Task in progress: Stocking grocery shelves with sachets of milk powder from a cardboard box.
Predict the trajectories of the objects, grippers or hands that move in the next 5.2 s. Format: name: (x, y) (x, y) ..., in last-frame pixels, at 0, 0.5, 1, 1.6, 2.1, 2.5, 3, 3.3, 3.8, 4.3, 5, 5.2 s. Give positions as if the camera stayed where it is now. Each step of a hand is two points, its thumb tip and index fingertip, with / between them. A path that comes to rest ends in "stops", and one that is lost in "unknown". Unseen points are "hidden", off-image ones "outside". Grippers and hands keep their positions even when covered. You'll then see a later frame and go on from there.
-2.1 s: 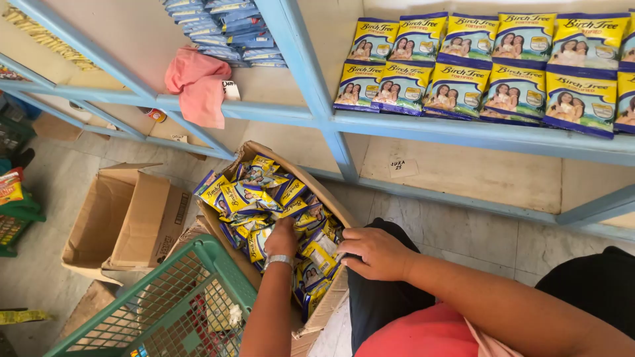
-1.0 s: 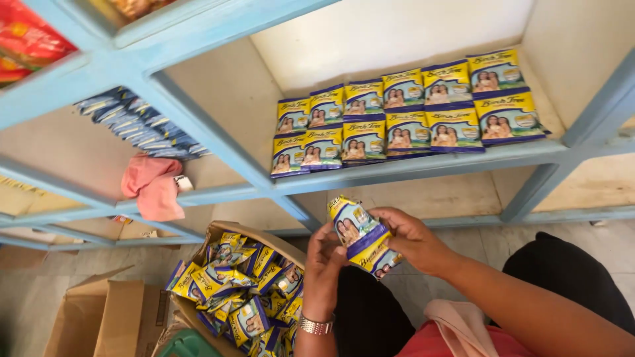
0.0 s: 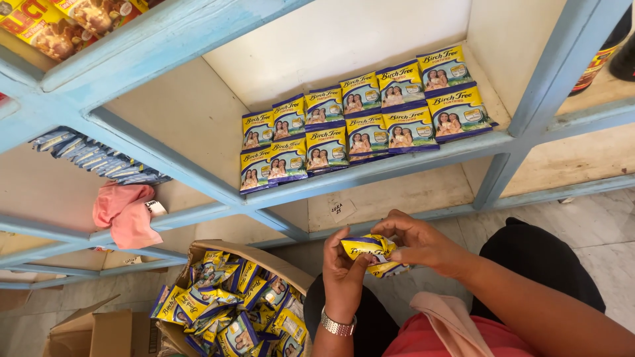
yellow Birch Tree twin milk sachet: (375, 255) (380, 256) (391, 262) (387, 269) (386, 274) (386, 278) (388, 276) (387, 281) (398, 250) (396, 234) (386, 225) (390, 205)
left hand: (369, 256)/(349, 230) (376, 262)/(370, 244) (377, 261)/(373, 251) (367, 261)/(365, 256) (363, 262)/(362, 259) (362, 261)/(363, 259) (370, 263)/(369, 259) (370, 263)/(370, 258) (392, 263)/(389, 253) (388, 254)/(387, 242) (373, 243)/(379, 244) (375, 236)/(375, 224)
right hand: (395, 256)/(374, 233) (394, 260)/(380, 240) (393, 265)/(382, 249) (386, 257)/(384, 252) (387, 259)/(385, 257) (383, 258)/(379, 255) (387, 253)/(385, 254) (379, 276)/(372, 262) (406, 210)/(405, 215) (412, 195)/(405, 197) (402, 203)/(392, 195) (405, 181)/(397, 183)

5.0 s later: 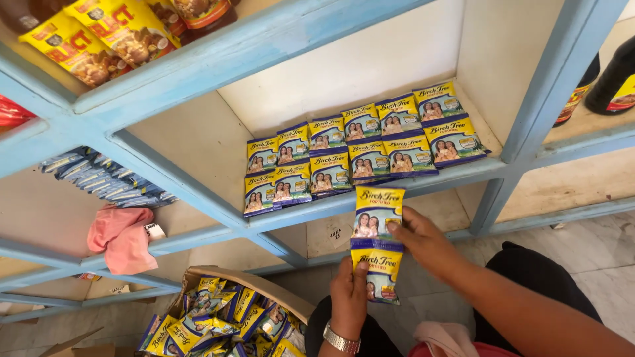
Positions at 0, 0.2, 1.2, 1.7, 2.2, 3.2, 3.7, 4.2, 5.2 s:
yellow Birch Tree twin milk sachet: (377, 244) (381, 226) (355, 135) (360, 138) (356, 148) (350, 142) stops
yellow Birch Tree twin milk sachet: hidden hidden hidden hidden hidden hidden (232, 310) (308, 276) (331, 259)
left hand: (364, 262)/(370, 263) (366, 254)/(366, 243) (350, 173)/(347, 164) (351, 171)/(351, 160) (269, 270)/(268, 263) (236, 345)/(235, 334) (211, 323)/(211, 320) (279, 285)/(281, 282) (329, 294)/(326, 280)
right hand: (391, 223)/(382, 215) (395, 203)/(387, 204) (363, 110)/(361, 109) (349, 147)/(345, 129) (352, 156)/(346, 141) outside (284, 323)/(282, 325) (337, 249)/(327, 266) (345, 255)/(331, 246)

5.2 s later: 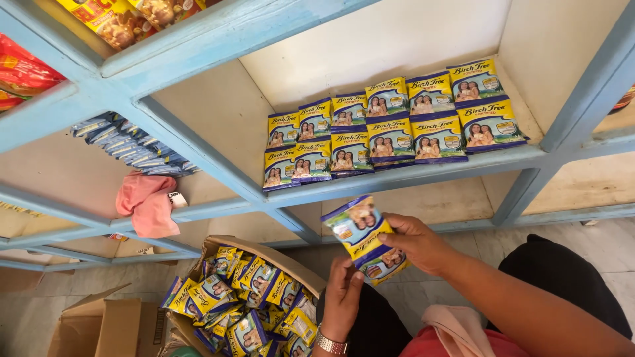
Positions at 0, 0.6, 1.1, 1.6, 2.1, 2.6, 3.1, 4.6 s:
yellow Birch Tree twin milk sachet: (365, 241) (393, 230) (381, 269) (408, 229) (445, 140) (443, 98) (441, 115) (428, 116)
left hand: (361, 275)/(358, 261) (361, 271)/(358, 263) (365, 265)/(368, 254) (381, 255)/(386, 241) (418, 193)/(408, 175) (433, 145)/(428, 129) (441, 148)/(436, 134) (270, 298)/(250, 294)
right hand: (381, 238)/(367, 228) (420, 212)/(430, 189) (390, 269)/(398, 264) (426, 200)/(421, 206) (478, 97)/(467, 105) (454, 49)/(455, 56) (416, 100)/(419, 85) (357, 300)/(348, 288)

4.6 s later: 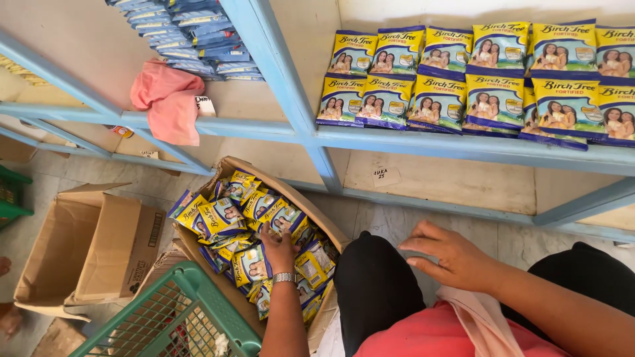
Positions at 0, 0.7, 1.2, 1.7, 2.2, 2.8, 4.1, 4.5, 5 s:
yellow Birch Tree twin milk sachet: (286, 221) (386, 213) (427, 217) (432, 226) (451, 237) (463, 217) outside (608, 37) (598, 59)
left hand: (288, 232)/(266, 223) (374, 239)/(374, 221) (422, 237)/(420, 210) (425, 230)/(422, 209) (443, 236)/(442, 219) (448, 231)/(449, 211) (606, 95)/(609, 69) (583, 97)/(588, 75) (585, 97)/(587, 87)
right hand: (411, 265)/(401, 249) (404, 209)/(389, 209) (449, 232)/(443, 221) (454, 240)/(446, 228) (476, 213)/(464, 202) (486, 210)/(477, 198) outside outside (594, 38)/(603, 10)

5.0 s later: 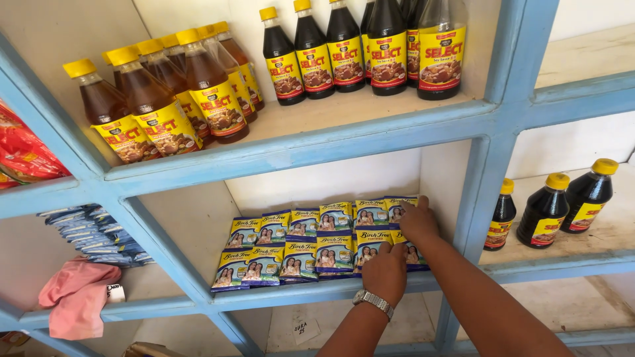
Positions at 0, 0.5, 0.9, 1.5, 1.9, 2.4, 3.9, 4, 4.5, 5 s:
yellow Birch Tree twin milk sachet: hidden hidden hidden hidden hidden hidden outside outside outside (302, 352)
left hand: (403, 257)/(402, 250) (380, 267)/(384, 253) (383, 283)/(387, 268) (390, 304)/(390, 280) (377, 313)/(382, 296) outside outside outside outside outside/(279, 346)
right hand: (406, 216)/(404, 201) (404, 221)/(403, 205) (384, 219)/(381, 206) (370, 238)/(363, 229) (372, 242)/(365, 227) outside outside outside outside outside/(305, 353)

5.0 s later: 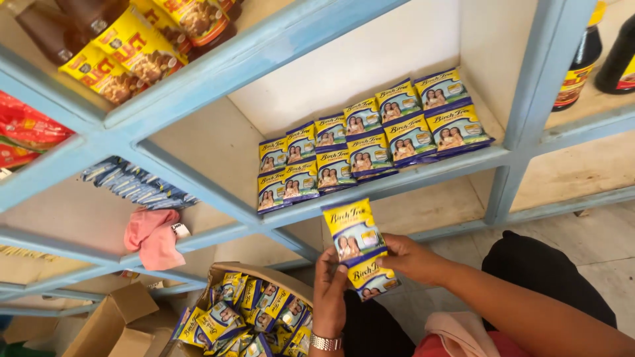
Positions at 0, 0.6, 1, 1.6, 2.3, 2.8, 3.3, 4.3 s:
yellow Birch Tree twin milk sachet: (360, 249) (384, 239) (377, 238) (327, 177) (290, 146) (302, 152) (300, 159) (301, 166)
left hand: (342, 266)/(337, 248) (378, 262)/(377, 248) (381, 267)/(376, 250) (323, 221)/(313, 210) (289, 188)/(281, 181) (293, 181)/(286, 175) (288, 220)/(286, 212) (306, 342)/(297, 321)
right hand: (376, 262)/(362, 249) (393, 219)/(382, 215) (385, 226)/(373, 224) (337, 156)/(338, 159) (298, 122)/(301, 125) (315, 120)/(316, 113) (286, 169)/(285, 154) (291, 324)/(293, 321)

